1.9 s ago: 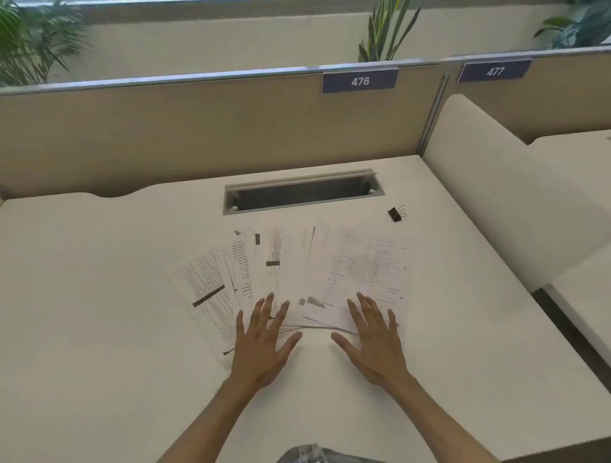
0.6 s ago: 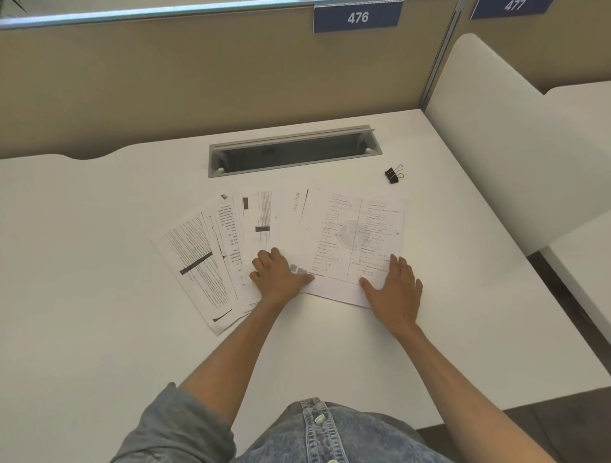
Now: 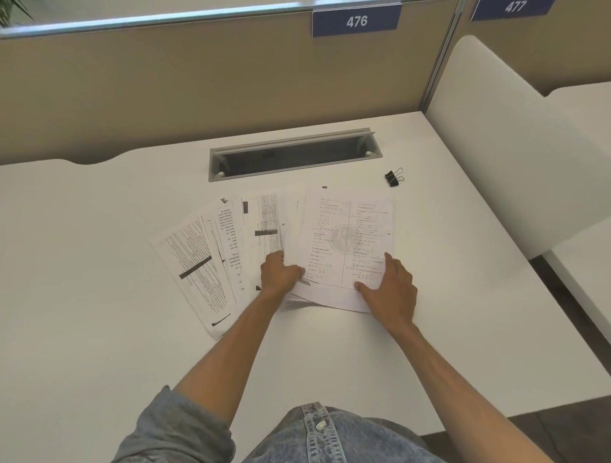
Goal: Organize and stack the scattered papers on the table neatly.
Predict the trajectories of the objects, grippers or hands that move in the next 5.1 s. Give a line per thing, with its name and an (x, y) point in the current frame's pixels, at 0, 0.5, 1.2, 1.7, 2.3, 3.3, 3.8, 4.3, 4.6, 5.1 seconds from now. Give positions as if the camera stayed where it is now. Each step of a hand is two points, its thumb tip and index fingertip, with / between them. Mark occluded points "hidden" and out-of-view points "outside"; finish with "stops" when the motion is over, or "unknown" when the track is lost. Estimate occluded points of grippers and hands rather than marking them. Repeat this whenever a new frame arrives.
stack of printed papers: (339, 246) (336, 248) (348, 226) (338, 217) (354, 214) (351, 218) (333, 220) (350, 225) (345, 218) (333, 229)
left hand: (301, 272)/(294, 262) (301, 270)/(294, 255) (304, 250)/(307, 241) (304, 224)/(305, 216) (261, 253)/(243, 259) (263, 271)/(243, 270) (294, 252)/(279, 228) (298, 255)/(299, 231) (283, 214)/(300, 212) (303, 204)/(300, 195)
right hand: (358, 282)/(390, 255) (352, 284)/(384, 255) (374, 227)/(374, 219) (356, 237)/(358, 230) (380, 244)/(378, 240) (380, 247)/(377, 244) (367, 243)/(367, 234) (381, 232)/(375, 229) (379, 222)/(376, 218) (368, 202)/(376, 193)

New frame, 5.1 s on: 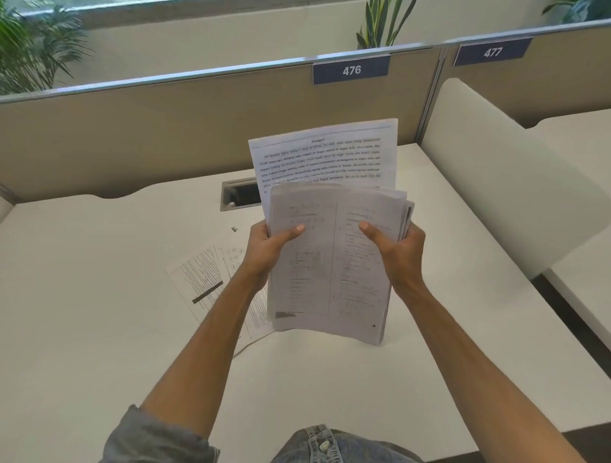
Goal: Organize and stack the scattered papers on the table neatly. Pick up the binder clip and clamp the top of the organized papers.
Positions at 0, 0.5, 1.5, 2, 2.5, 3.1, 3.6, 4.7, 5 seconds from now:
stack of printed papers: (332, 248) (332, 238) (334, 247) (327, 242) (312, 229) (325, 248) (338, 248) (313, 253) (312, 255)
left hand: (304, 226)/(302, 218) (302, 219)/(301, 204) (309, 257)/(307, 242) (301, 265)/(301, 261) (285, 257)/(287, 250) (269, 262)/(276, 270) (244, 300)/(189, 312) (243, 302)/(243, 282) (258, 288)/(268, 273)
right hand: (363, 223)/(370, 215) (360, 223)/(370, 211) (357, 257)/(356, 262) (354, 278)/(351, 274) (349, 271)/(343, 269) (355, 263)/(353, 259) (367, 260)/(365, 257) (347, 261)/(343, 257) (347, 261)/(343, 256)

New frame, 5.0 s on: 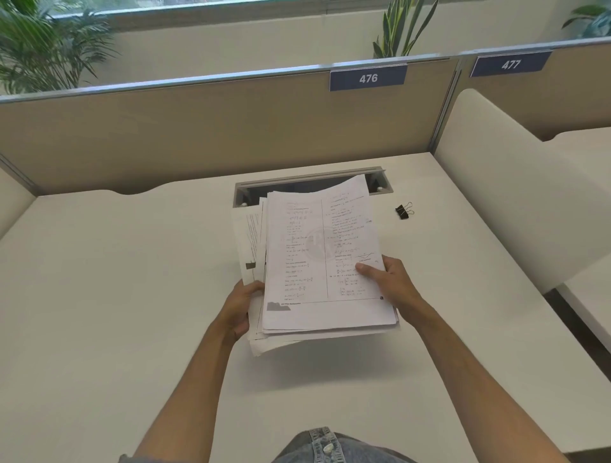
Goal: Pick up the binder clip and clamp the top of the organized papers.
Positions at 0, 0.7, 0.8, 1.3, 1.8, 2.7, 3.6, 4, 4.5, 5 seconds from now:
stack of printed papers: (323, 258) (328, 250) (328, 237) (319, 248) (321, 258) (327, 248) (300, 235) (306, 223) (303, 240) (310, 242)
left hand: (268, 287)/(279, 274) (277, 240)/(285, 239) (280, 235)/(284, 228) (288, 220)/(286, 211) (294, 246)/(294, 235) (305, 246)/(300, 231) (283, 251)/(279, 243) (290, 240)/(284, 228) (247, 227)/(254, 226) (273, 249)/(273, 246)
right hand: (357, 265)/(354, 260) (364, 248)/(359, 242) (363, 242)/(359, 236) (346, 219)/(360, 207) (348, 238)/(358, 228) (349, 243)/(354, 230) (354, 264)/(354, 263) (343, 250)/(352, 237) (357, 245)/(357, 236) (345, 245)/(347, 248)

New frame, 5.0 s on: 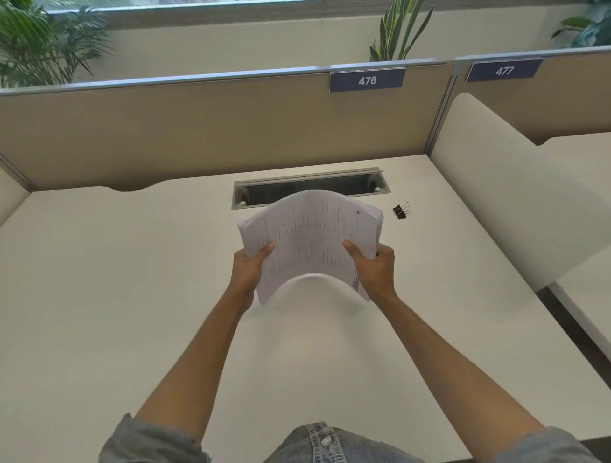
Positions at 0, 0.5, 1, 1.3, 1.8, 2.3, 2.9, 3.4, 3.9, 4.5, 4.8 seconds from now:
stack of printed papers: (311, 239) (312, 253) (321, 238) (310, 226) (310, 225) (316, 234) (313, 236) (315, 242) (312, 257) stops
left hand: (275, 245)/(275, 242) (273, 247)/(274, 244) (284, 220)/(286, 220) (274, 217)/(270, 225) (288, 224)/(291, 214) (287, 206)/(295, 210) (289, 225)/(292, 223) (246, 158)/(273, 149) (244, 164)/(262, 159) (256, 197)/(267, 196) (255, 205)/(266, 204)
right hand: (345, 242)/(348, 245) (356, 244)/(355, 245) (341, 215)/(338, 206) (328, 216)/(330, 216) (343, 210)/(342, 207) (340, 209)/(342, 219) (341, 236)/(339, 245) (345, 237)/(338, 238) (340, 250)/(334, 251) (343, 253)/(339, 255) (344, 253)/(342, 252)

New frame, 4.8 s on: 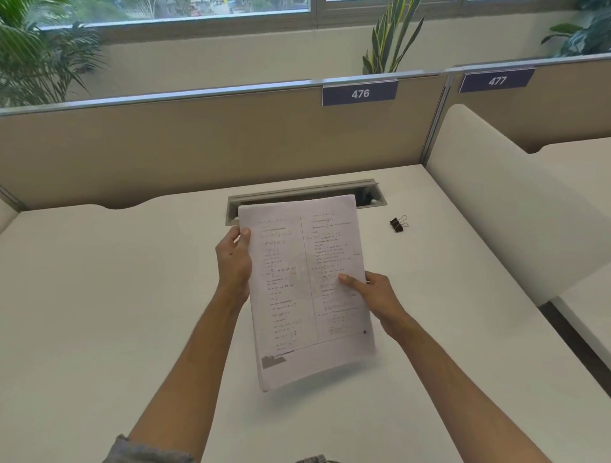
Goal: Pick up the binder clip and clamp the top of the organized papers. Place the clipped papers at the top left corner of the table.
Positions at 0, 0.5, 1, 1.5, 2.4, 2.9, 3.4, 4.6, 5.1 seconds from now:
black binder clip: (397, 224) (397, 224) (397, 224) (393, 223) (318, 218) (293, 212) (293, 209) (279, 217) (292, 215)
left hand: (248, 228)/(260, 226) (251, 238)/(261, 240) (265, 235)/(272, 243) (263, 239)/(272, 244) (267, 237)/(275, 243) (269, 234)/(278, 238) (275, 235)/(280, 238) (270, 232)/(280, 231) (281, 229)/(289, 232)
right hand: (340, 275)/(339, 273) (387, 231)/(393, 227) (408, 212)/(412, 217) (399, 217)/(398, 222) (320, 207)/(317, 208) (293, 201)/(293, 196) (294, 200)/(292, 197) (284, 214)/(300, 176) (301, 205)/(301, 183)

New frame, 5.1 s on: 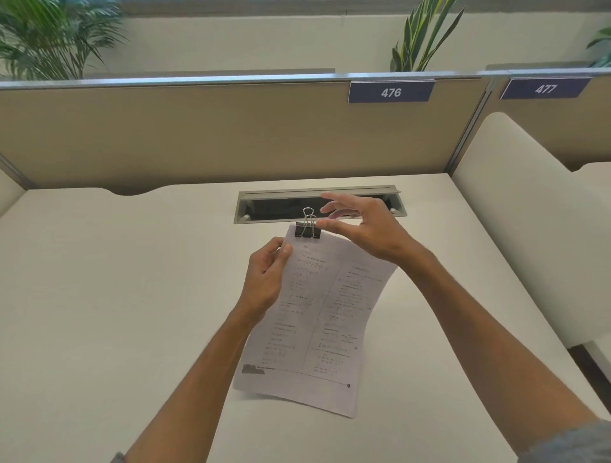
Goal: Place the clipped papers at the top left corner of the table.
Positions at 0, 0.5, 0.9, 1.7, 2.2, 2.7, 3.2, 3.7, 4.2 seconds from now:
stack of printed papers: (318, 317) (321, 329) (322, 329) (318, 304) (301, 270) (260, 217) (203, 212) (186, 227) (189, 221)
black binder clip: (307, 230) (331, 240) (332, 239) (286, 213) (244, 192) (222, 154) (174, 147) (162, 182) (162, 187)
left hand: (293, 244)/(302, 247) (314, 251)/(323, 252) (316, 250)/(324, 248) (273, 229)/(283, 229) (239, 213)/(251, 216) (228, 282)/(235, 270) (191, 266)/(184, 251) (176, 267)/(171, 255) (185, 257)/(182, 250)
right hand: (318, 220)/(320, 193) (330, 235)/(331, 228) (325, 227)/(333, 234) (369, 263)/(361, 256) (350, 291)/(343, 283) (302, 243)/(300, 237) (236, 226)/(244, 223) (221, 253)/(232, 240) (220, 254)/(231, 246)

